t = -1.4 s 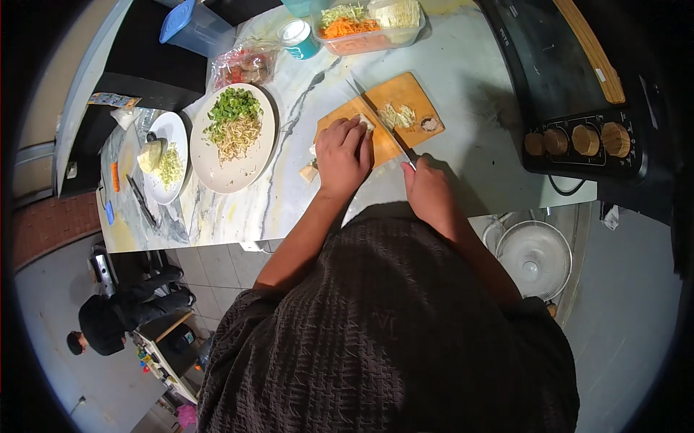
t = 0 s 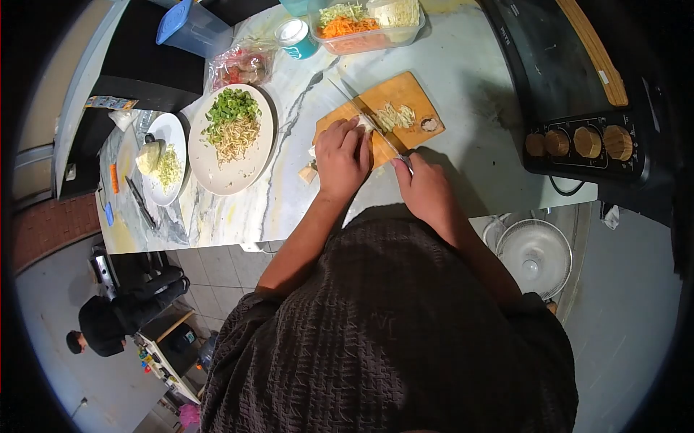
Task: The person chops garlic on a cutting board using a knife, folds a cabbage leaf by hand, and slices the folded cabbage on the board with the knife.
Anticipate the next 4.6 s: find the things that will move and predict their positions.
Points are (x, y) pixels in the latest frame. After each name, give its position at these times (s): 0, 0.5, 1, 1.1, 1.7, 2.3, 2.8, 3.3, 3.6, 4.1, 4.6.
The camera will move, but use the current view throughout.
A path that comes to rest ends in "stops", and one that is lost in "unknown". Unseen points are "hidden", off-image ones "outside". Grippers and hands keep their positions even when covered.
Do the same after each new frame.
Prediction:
kitchen knife with steel handle: (381, 130) (374, 128) (373, 127) (373, 127) (369, 121) (386, 130) (375, 127) stops

